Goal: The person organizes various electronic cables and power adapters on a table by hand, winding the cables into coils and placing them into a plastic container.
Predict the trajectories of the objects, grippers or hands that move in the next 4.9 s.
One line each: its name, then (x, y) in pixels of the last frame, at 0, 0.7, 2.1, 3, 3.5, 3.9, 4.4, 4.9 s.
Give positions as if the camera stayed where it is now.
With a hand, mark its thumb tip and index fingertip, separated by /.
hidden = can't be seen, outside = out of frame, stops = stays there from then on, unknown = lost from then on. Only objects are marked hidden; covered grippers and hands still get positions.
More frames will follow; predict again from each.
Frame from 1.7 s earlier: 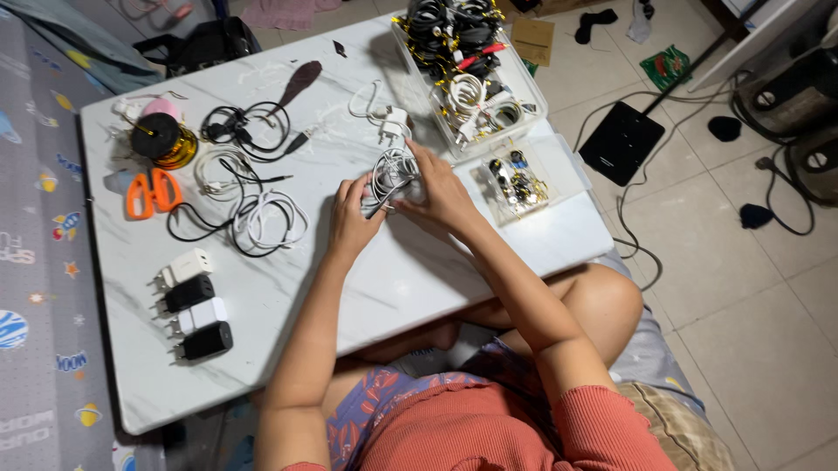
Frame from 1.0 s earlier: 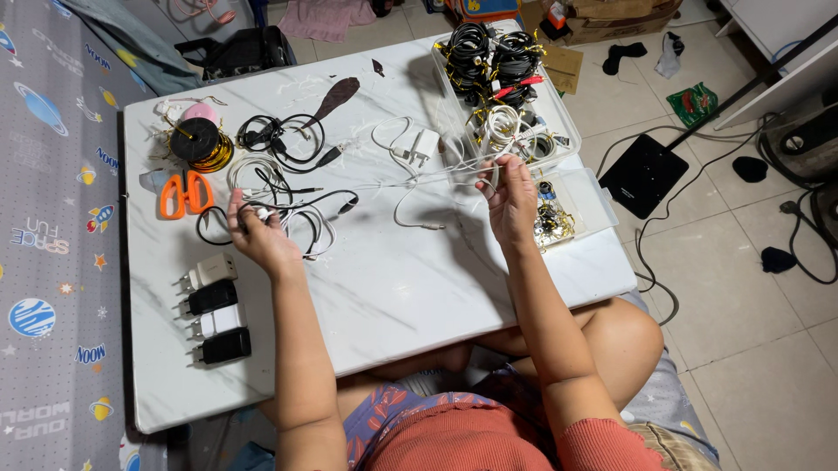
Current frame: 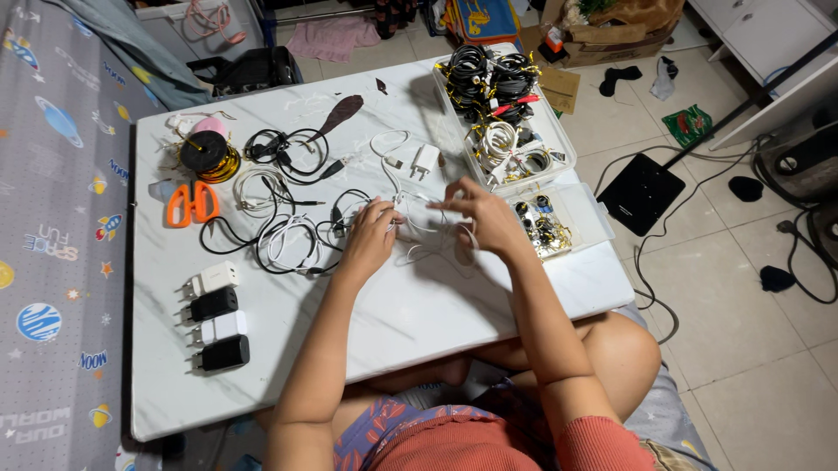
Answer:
white power adapter: (424, 161) (413, 175) (215, 272) (219, 254) hidden hidden hidden (446, 199)
cream-white USB charger: (215, 279) (215, 279) hidden (230, 272) (262, 284) (286, 294) (317, 305) (338, 294)
black USB charger: (213, 304) (213, 304) hidden (227, 298) (226, 305) (289, 327) (294, 327) (318, 318)
bright white USB charger: (223, 327) (223, 327) (223, 327) (223, 327) (236, 323) (261, 338) (272, 336) (300, 330)
black USB charger: (225, 353) (225, 353) (225, 353) (225, 353) (240, 343) (253, 364) hidden hidden
thin white earphones: (429, 229) (423, 263) stops
long black cable: (236, 230) (236, 230) (296, 190) (272, 213) stops
left hand: (393, 229)/(398, 219) (281, 320)/(277, 297) (222, 290)/(205, 261) (210, 272)/(206, 245) (260, 321)/(212, 300) (285, 352)/(276, 315) (309, 351)/(276, 309) (326, 340)/(310, 297)
right hand: (467, 232)/(436, 209) (430, 164)/(437, 164) (223, 223)/(203, 211) (241, 276)/(226, 244) (211, 298)/(200, 280) (299, 324)/(279, 288) (330, 328)/(306, 300) (434, 217)/(451, 190)

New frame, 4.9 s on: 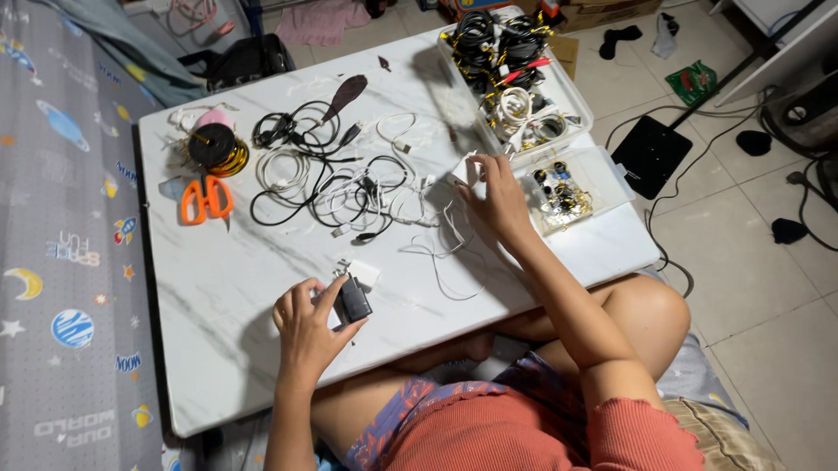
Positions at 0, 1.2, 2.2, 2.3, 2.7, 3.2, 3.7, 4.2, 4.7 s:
white power adapter: (469, 170) (475, 161) (476, 151) hidden hidden hidden hidden hidden (477, 145)
black USB charger: (352, 300) (481, 140) (459, 168) (468, 165) (475, 166) (481, 160) stops
bright white USB charger: (330, 314) (330, 314) (330, 314) (330, 314) (330, 314) (329, 312) (328, 309) (327, 307) (339, 299)
black USB charger: hidden hidden (328, 308) (328, 308) (328, 308) (328, 308) (328, 308) (328, 332) (336, 324)
left hand: (362, 321)/(342, 281) (459, 163)/(476, 139) (444, 179)/(478, 140) (454, 186)/(472, 140) (473, 184)/(472, 139) (474, 174)/(476, 141) (423, 234)/(419, 200) (347, 317)/(321, 288) (356, 315)/(328, 281)
right hand: (457, 189)/(474, 160) (467, 180)/(482, 167) (492, 167)/(489, 157) (488, 172)/(487, 159) (489, 171)/(490, 163) (485, 171)/(485, 160) (447, 161)/(461, 125) (434, 168)/(456, 128) (367, 287)/(357, 264)

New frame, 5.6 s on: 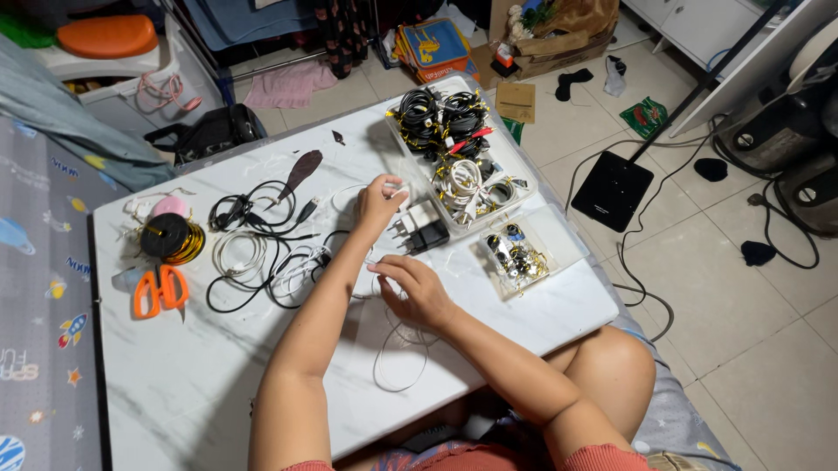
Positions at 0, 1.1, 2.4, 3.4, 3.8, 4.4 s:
bright white USB charger: hidden (259, 413) (399, 187) (391, 174) stops
black USB charger: hidden (258, 432) (347, 245) (347, 155) (339, 183) (364, 238)
left hand: (405, 194)/(398, 184) (282, 448)/(242, 391) (364, 243)/(345, 226) (361, 160)/(338, 131) (355, 188)/(332, 155) (377, 250)/(364, 215)
right hand: (381, 280)/(373, 266) (290, 433)/(269, 413) (401, 181)/(383, 178) (394, 251)/(386, 243) (412, 261)/(412, 238) (404, 266)/(409, 238)

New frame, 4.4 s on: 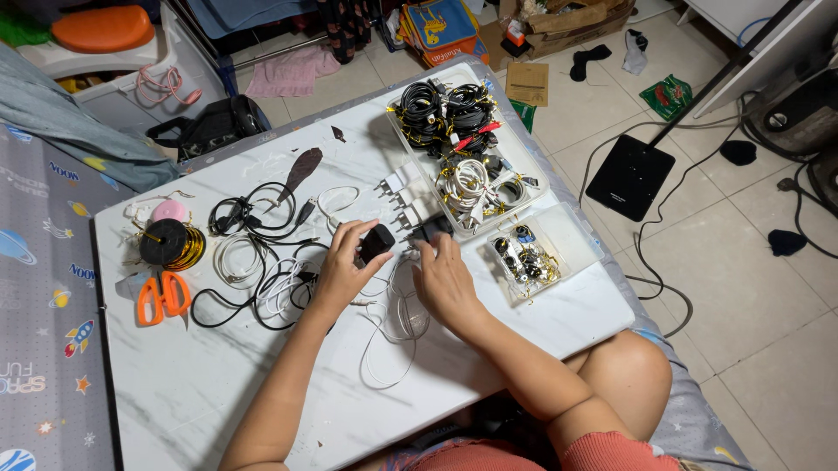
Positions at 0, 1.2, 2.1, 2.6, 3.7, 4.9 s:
black USB charger: (375, 242) (440, 242) stops
short white USB cable: (337, 203) (337, 203) (337, 203) (337, 203) (337, 203) (369, 246)
thin white earphones: (392, 330) (392, 330) (378, 324) (371, 345) (353, 341) (353, 341)
thin black USB cable: (308, 275) (308, 275) (308, 275) (346, 354) (316, 362) (316, 362)
loosely looped white cable: (281, 294) (281, 294) (281, 294) (342, 333) (272, 343) (282, 350)
long black cable: (224, 306) (224, 306) (224, 306) (252, 335) (204, 348) (222, 368)
coiled black USB cable: (253, 213) (253, 213) (257, 208) (327, 268) (283, 289) (283, 289)
left hand: (388, 256)/(374, 221) (450, 256)/(440, 228) (280, 183)/(256, 165) (348, 282)/(330, 253) (297, 366)/(213, 335) (351, 281)/(323, 260)
right hand: (416, 271)/(421, 243) (420, 317)/(429, 311) (381, 344)/(378, 272) (361, 350)/(350, 271) (333, 341)/(321, 266) (408, 274)/(418, 268)

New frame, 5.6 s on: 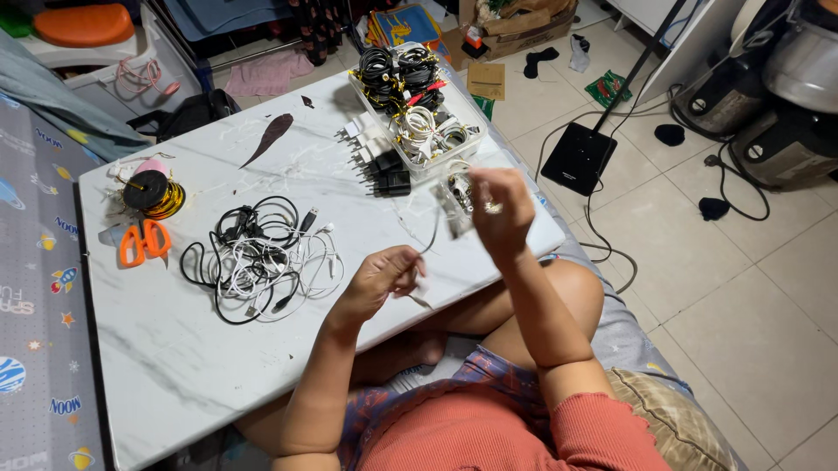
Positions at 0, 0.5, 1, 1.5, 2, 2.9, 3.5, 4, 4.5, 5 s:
short white USB cable: (432, 235) (431, 242) (378, 241) (411, 255) (394, 275) (412, 252) (400, 239) (391, 230) (409, 242) (422, 245)
left hand: (407, 253)/(421, 267) (405, 268)/(426, 277) (342, 225)/(372, 206) (409, 248)/(427, 229) (377, 240)/(392, 224) (406, 260)/(426, 245) (386, 236)/(402, 250) (359, 239)/(377, 254) (385, 256)/(404, 268) (408, 242)/(412, 245)
right hand: (477, 174)/(478, 173) (459, 273)/(458, 225) (415, 299)/(394, 286) (432, 295)/(418, 280) (424, 306)/(410, 297) (428, 258)/(425, 249) (411, 242)/(399, 227) (428, 249)/(433, 223) (422, 248)/(410, 235) (431, 245)/(417, 250)

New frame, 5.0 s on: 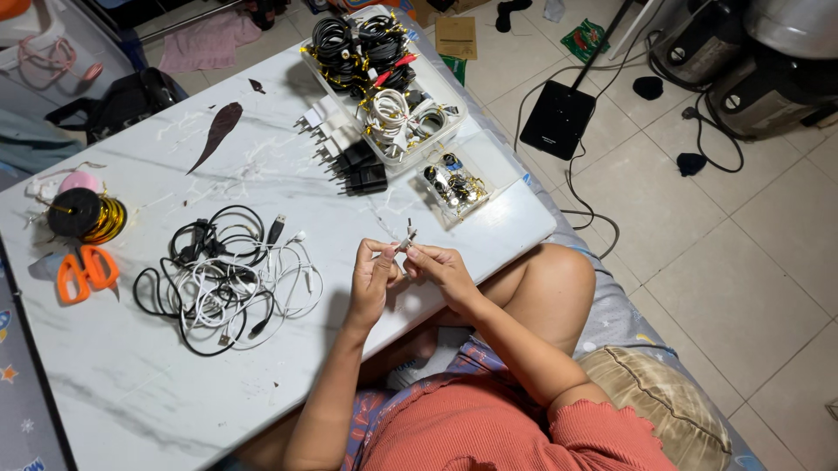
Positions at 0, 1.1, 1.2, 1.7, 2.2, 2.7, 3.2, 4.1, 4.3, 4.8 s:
short white USB cable: (403, 253) (400, 241) (402, 243) (376, 241) (371, 242) (369, 235) (363, 236) (352, 231) (350, 232) (357, 232)
gold twist tie: hidden hidden hidden hidden hidden (406, 213) (400, 213) (356, 220) (351, 223) (357, 238)
left hand: (387, 252)/(391, 254) (399, 242)/(399, 230) (399, 242)/(399, 229) (370, 238)/(368, 226) (365, 236)/(364, 226) (364, 231)/(360, 220) (358, 231)/(354, 221) (352, 230)/(346, 222) (350, 231)/(339, 222) (352, 230)/(346, 219)
right hand: (413, 252)/(398, 258) (407, 236)/(399, 243) (405, 234)/(399, 248) (413, 210)/(403, 201) (440, 173)/(439, 165) (454, 190)/(455, 187) (409, 215)/(402, 209) (365, 225)/(371, 219) (360, 229)/(364, 222) (368, 233)/(372, 228)

